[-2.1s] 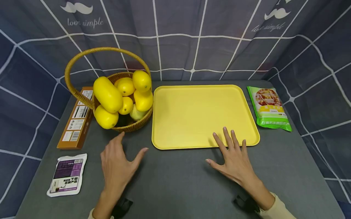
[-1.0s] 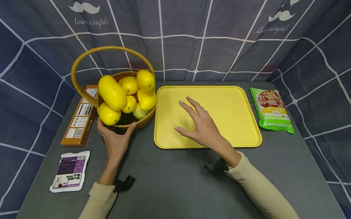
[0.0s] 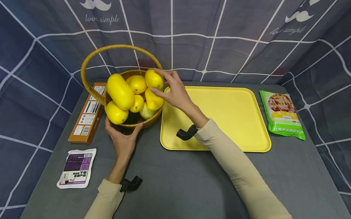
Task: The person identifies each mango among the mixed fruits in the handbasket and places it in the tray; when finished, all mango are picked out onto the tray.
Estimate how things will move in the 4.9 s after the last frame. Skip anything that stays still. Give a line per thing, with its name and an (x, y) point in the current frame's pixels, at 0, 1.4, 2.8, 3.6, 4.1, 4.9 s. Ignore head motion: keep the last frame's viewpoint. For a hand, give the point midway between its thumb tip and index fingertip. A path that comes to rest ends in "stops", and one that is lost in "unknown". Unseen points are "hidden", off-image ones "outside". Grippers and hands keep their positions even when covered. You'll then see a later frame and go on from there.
yellow mango: (154, 80) (173, 87) (184, 97) (179, 99) (179, 99) (174, 102)
right hand: (150, 79) (169, 93) (178, 99) (172, 98) stops

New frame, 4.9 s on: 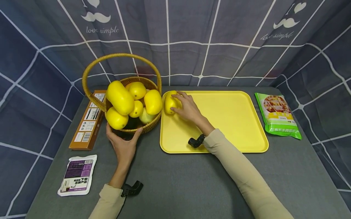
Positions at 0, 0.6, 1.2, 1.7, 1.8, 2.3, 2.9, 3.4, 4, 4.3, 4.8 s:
yellow mango: (153, 102) (153, 102) (153, 102) (153, 101) (154, 101) (166, 99) (189, 98) (191, 101) stops
right hand: (170, 102) (151, 103) (148, 104) (149, 104) (150, 104) (163, 102) (187, 99) (188, 102) (188, 103) stops

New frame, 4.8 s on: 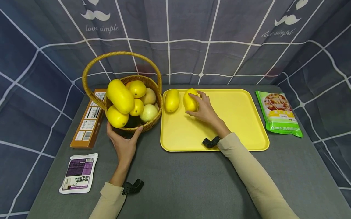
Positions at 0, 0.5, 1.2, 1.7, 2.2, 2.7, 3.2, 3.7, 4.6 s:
yellow mango: (121, 96) (121, 96) (121, 96) (120, 96) (121, 96) (120, 96) (133, 93) (168, 91) (209, 97)
right hand: (187, 103) (159, 103) (119, 102) (118, 101) (119, 101) (117, 102) (131, 101) (167, 97) (208, 99)

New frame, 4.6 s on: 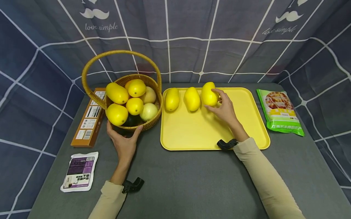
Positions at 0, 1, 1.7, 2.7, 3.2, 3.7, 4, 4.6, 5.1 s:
yellow mango: (137, 88) (137, 88) (137, 88) (137, 88) (137, 88) (135, 87) (135, 88) (137, 86) (146, 92)
right hand: (208, 98) (209, 101) (209, 100) (149, 105) (133, 90) (129, 85) (130, 86) (134, 88) (143, 98)

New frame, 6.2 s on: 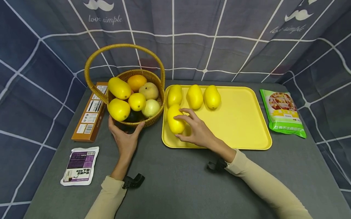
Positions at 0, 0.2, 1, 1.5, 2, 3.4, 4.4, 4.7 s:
right hand: (174, 127) (175, 131) (175, 131) (175, 131) (175, 124) (123, 85) (115, 90) (120, 87)

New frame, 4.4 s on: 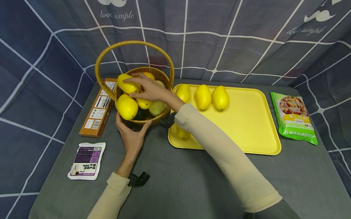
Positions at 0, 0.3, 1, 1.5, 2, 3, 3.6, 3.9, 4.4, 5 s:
yellow mango: (129, 84) (133, 82) (141, 87) (153, 93) (178, 99) (206, 119) (205, 124) stops
right hand: (124, 87) (129, 85) (138, 92) (150, 101) (175, 107) (203, 126) (202, 130) (202, 130) (201, 132) (205, 125)

